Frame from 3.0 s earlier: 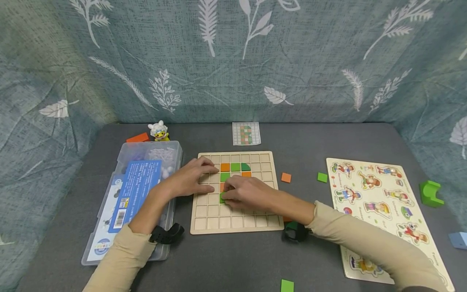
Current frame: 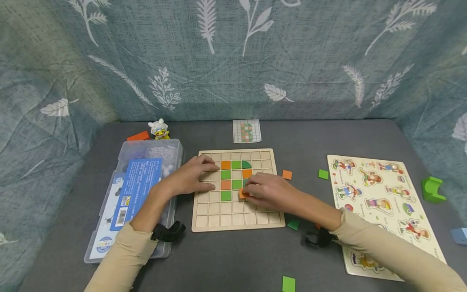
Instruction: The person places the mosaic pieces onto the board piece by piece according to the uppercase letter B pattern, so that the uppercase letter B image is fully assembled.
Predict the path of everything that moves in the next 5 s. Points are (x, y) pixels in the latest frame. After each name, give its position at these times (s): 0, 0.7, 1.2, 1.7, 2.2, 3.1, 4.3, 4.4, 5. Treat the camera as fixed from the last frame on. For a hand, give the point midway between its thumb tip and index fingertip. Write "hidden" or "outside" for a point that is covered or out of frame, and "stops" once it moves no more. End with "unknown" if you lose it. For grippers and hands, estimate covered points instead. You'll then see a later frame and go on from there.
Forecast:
dark green quarter-circle tile: (293, 225) (293, 225) (293, 225) (293, 225) (294, 225) (291, 223) (249, 196) stops
right hand: (236, 196) (228, 196) (261, 189) (283, 214) (283, 221) (278, 221) (241, 195) (239, 194) (236, 193)

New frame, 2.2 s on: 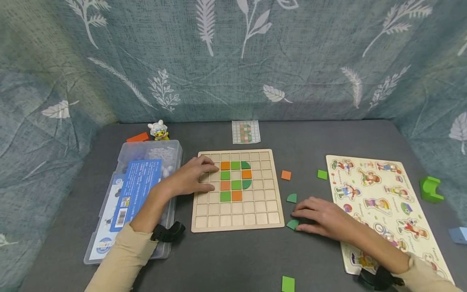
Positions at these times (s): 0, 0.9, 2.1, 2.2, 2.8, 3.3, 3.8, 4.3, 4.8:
dark green quarter-circle tile: (293, 225) (290, 223) (249, 196) stops
right hand: (283, 221) (277, 221) (241, 195) (238, 195) (235, 194) (249, 199) (286, 197) (285, 199) (284, 202)

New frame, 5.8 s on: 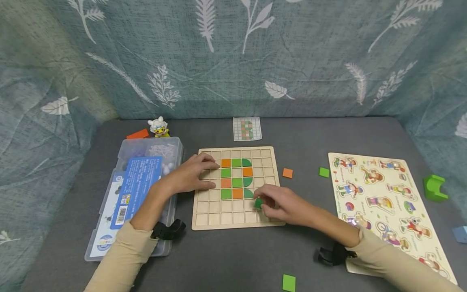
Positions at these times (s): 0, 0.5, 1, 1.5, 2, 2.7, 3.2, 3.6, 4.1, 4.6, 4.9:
dark green quarter-circle tile: (258, 204) (251, 215) stops
light green square tile: (324, 172) (324, 172) (324, 172) (324, 172) (323, 171) (323, 171) (270, 192) (248, 203) stops
right hand: (248, 202) (240, 216) (239, 217) (271, 192) (310, 176) (312, 176) (262, 195) (240, 205) (240, 208) (274, 180) (279, 177)

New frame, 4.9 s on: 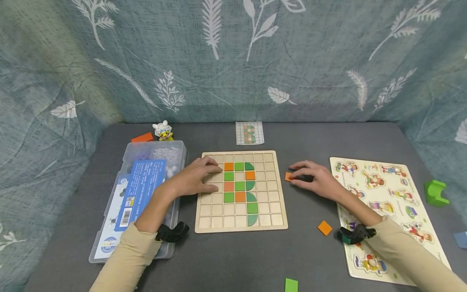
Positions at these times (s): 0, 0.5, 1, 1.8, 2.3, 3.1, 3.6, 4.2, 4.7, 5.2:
orange square tile: (289, 176) (288, 176) (289, 175) (233, 207) (228, 209) stops
orange square tile: (325, 228) (325, 228) (325, 228) (325, 228) (325, 228) (325, 228) (325, 228) (326, 228) (325, 225) (258, 224)
right hand: (281, 181) (280, 181) (279, 180) (227, 211) (221, 213) (264, 208) (312, 225) (313, 231) (314, 230) (249, 224)

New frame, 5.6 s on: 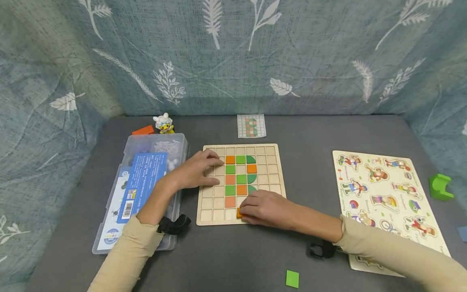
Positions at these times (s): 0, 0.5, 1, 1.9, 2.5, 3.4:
light green square tile: (293, 279) (293, 279) (293, 279) (293, 279) (256, 225) (229, 214)
right hand: (232, 215) (232, 214) (249, 233) (284, 278) (246, 228) (221, 216)

